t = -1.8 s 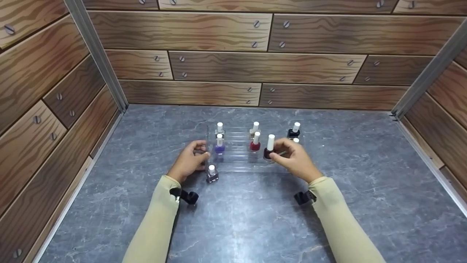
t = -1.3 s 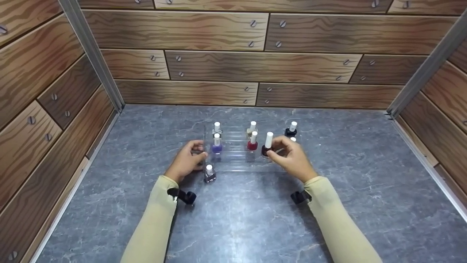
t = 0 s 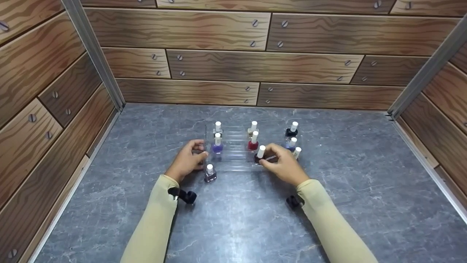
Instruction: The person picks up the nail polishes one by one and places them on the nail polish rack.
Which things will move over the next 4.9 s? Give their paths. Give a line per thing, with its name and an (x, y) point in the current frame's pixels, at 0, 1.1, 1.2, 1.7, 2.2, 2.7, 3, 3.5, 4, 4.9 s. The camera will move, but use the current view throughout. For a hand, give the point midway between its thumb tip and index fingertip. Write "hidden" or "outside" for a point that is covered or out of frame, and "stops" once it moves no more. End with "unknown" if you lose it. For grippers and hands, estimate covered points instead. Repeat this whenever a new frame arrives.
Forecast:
right hand: (267, 162) (259, 163) (259, 164) (263, 162) (280, 154) (277, 155) (278, 156) (279, 157) (271, 162) (223, 174)

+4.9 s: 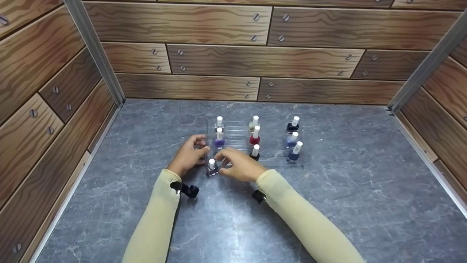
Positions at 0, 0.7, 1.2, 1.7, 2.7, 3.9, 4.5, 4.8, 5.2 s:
square plum nail polish bottle with white cap: (212, 169) (212, 170) (233, 154) (241, 152) (245, 148) (244, 151) (235, 155) (225, 153) (219, 150)
right hand: (225, 169) (220, 172) (240, 160) (249, 156) (253, 151) (253, 155) (244, 158) (234, 157) (228, 154)

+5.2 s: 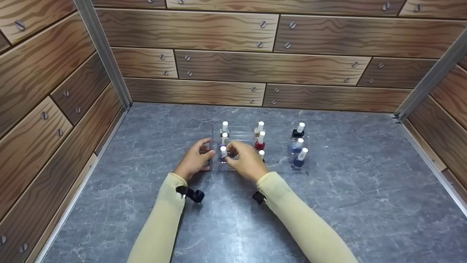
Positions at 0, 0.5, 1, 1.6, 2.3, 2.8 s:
right hand: (233, 159) (231, 159) (230, 161) (232, 164) (259, 173) (310, 151)

